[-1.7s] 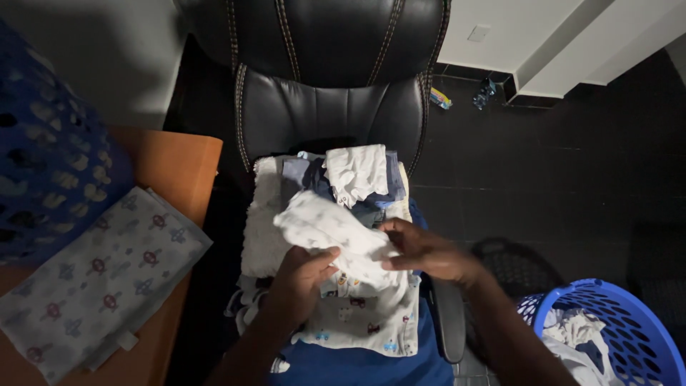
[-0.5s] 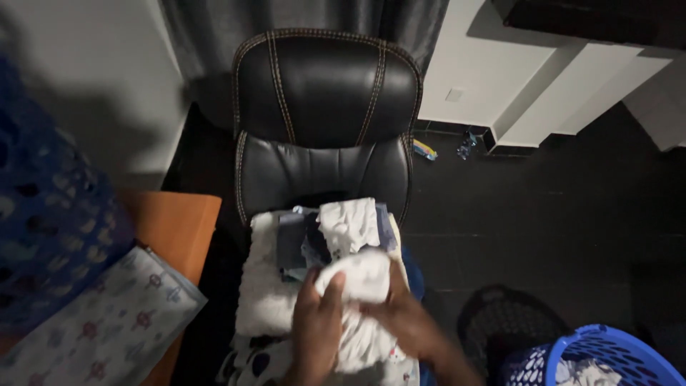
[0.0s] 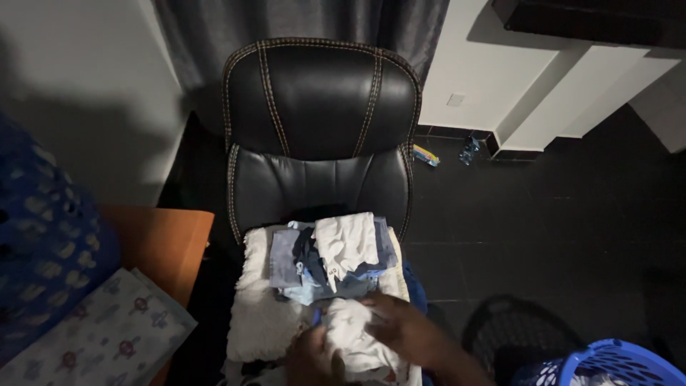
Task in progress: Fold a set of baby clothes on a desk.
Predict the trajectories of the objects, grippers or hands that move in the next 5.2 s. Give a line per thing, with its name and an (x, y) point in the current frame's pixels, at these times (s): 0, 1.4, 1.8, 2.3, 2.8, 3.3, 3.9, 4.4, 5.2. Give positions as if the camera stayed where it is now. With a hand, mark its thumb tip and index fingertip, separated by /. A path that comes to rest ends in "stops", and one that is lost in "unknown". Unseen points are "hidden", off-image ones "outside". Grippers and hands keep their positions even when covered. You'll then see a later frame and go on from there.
white and navy polka-dot baby shirt: (255, 374) hidden (346, 332) (275, 345) outside outside hidden hidden hidden
right hand: (368, 330)/(365, 302) (320, 364)/(310, 342) (342, 355)/(331, 331) (308, 323)/(296, 301) outside outside outside outside outside

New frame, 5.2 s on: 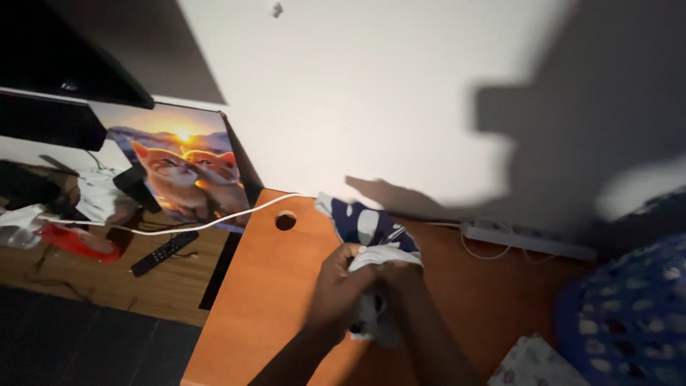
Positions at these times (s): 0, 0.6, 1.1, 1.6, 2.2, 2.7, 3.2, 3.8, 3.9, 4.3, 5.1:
white and navy polka-dot baby shirt: (373, 252) (318, 257) (321, 272) (311, 279) (362, 293) (384, 261) (358, 252) (346, 240) (339, 237) (342, 244) (354, 273)
left hand: (380, 267)/(377, 261) (292, 222)/(285, 228) (297, 258)/(303, 259) (268, 216)/(286, 205) (369, 282)/(375, 279) (359, 250)/(372, 254) (358, 255)/(368, 247) (359, 251)/(363, 249) (362, 254)/(365, 252) (357, 247)/(362, 245) (361, 242)/(369, 242)
right hand: (361, 277)/(358, 269) (315, 261)/(309, 259) (360, 282)/(359, 272) (382, 283)/(387, 279) (371, 283)/(375, 281) (371, 280)/(372, 273) (382, 269)/(383, 253) (367, 266)/(366, 264) (360, 265)/(358, 264) (367, 257)/(363, 259) (371, 256)/(361, 254)

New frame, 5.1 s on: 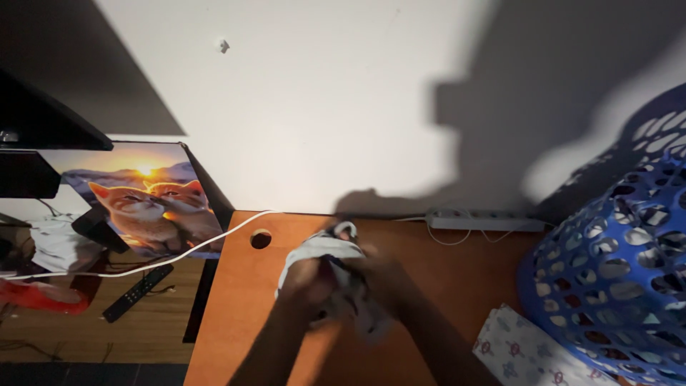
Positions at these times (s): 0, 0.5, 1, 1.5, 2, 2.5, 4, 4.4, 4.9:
white and navy polka-dot baby shirt: (334, 270) (351, 252) (369, 238) (375, 239) (381, 274) (350, 248) (341, 249) (355, 248) (360, 248)
left hand: (337, 240)/(344, 239) (302, 225)/(301, 219) (286, 236)/(274, 218) (300, 246)/(285, 236) (370, 279)/(369, 275) (351, 217)/(341, 212) (270, 212)/(265, 203) (312, 228)/(285, 229) (328, 222)/(328, 224)
right hand: (348, 252)/(338, 251) (400, 228)/(400, 220) (401, 234)/(388, 187) (416, 219)/(407, 189) (413, 216)/(402, 204) (342, 273)/(366, 236) (415, 223)/(417, 215) (411, 229)/(395, 220) (393, 236)/(377, 224)

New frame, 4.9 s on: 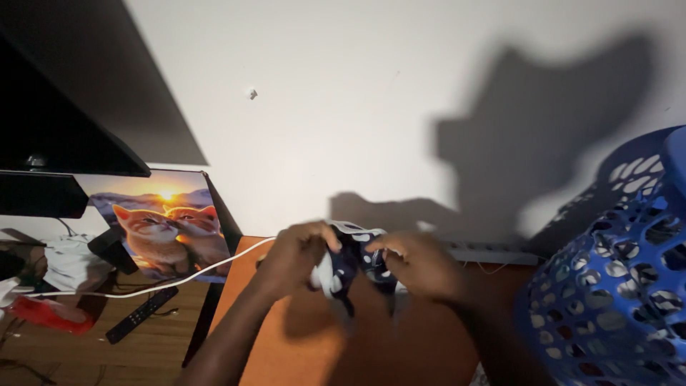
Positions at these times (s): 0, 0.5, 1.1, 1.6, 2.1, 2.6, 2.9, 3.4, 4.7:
white and navy polka-dot baby shirt: (356, 266) (355, 273) (356, 278) (360, 277) (339, 317) (336, 311) (335, 316) (337, 311) (339, 304)
left hand: (327, 240)/(328, 243) (332, 258)/(341, 243) (346, 258)/(339, 244) (336, 257)/(338, 258) (331, 264)/(332, 260) (339, 345)/(326, 323) (324, 342)/(320, 323) (336, 337)/(329, 329) (334, 326)/(335, 324)
right hand: (386, 256)/(372, 245) (377, 268)/(362, 239) (390, 253)/(386, 255) (386, 268)/(386, 272) (358, 281)/(359, 272) (361, 330)/(365, 324) (347, 338)/(356, 333) (350, 335)/(358, 329) (342, 328)/(348, 328)

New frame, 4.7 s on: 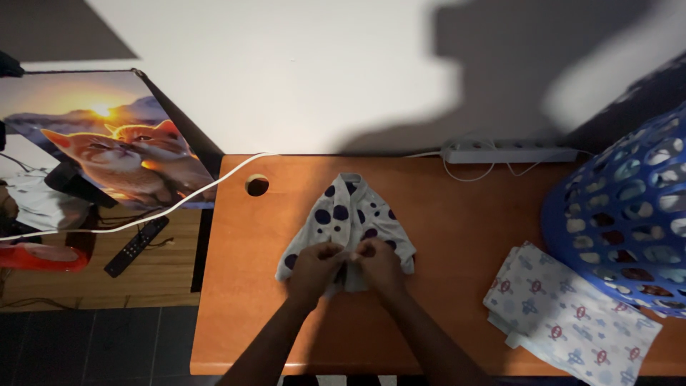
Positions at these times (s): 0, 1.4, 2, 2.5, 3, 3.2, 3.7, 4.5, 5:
right hand: (354, 255)/(359, 254) (351, 251)/(363, 250) (354, 251)/(360, 243) (352, 249)/(358, 243) (348, 254)/(343, 251) (346, 258)/(342, 250) (349, 250)/(350, 253) (345, 249)/(352, 250) (349, 248)/(349, 247)

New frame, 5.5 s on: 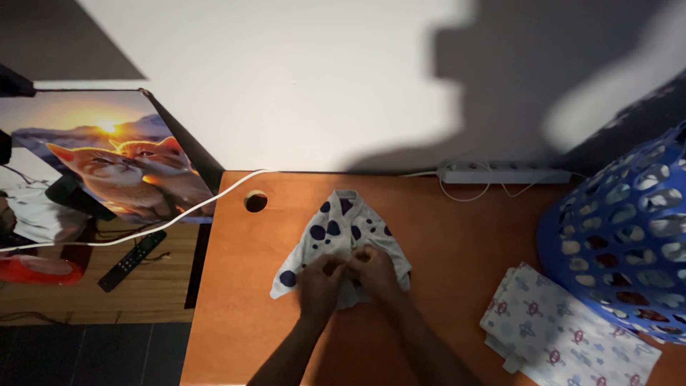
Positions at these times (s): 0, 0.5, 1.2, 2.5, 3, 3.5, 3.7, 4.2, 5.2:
left hand: (344, 265)/(341, 261) (345, 271)/(343, 266) (346, 274)/(345, 271) (331, 229)/(327, 227) (331, 226)/(330, 225) (336, 224)/(330, 220) (336, 224)/(334, 221) (342, 223)/(334, 220) (338, 229)/(337, 228)
right hand: (346, 260)/(349, 262) (349, 264)/(350, 266) (353, 267)/(363, 264) (335, 232)/(353, 223) (347, 230)/(348, 224) (346, 227)/(347, 224) (343, 225)/(343, 223) (344, 227)/(342, 224) (340, 226)/(354, 221)

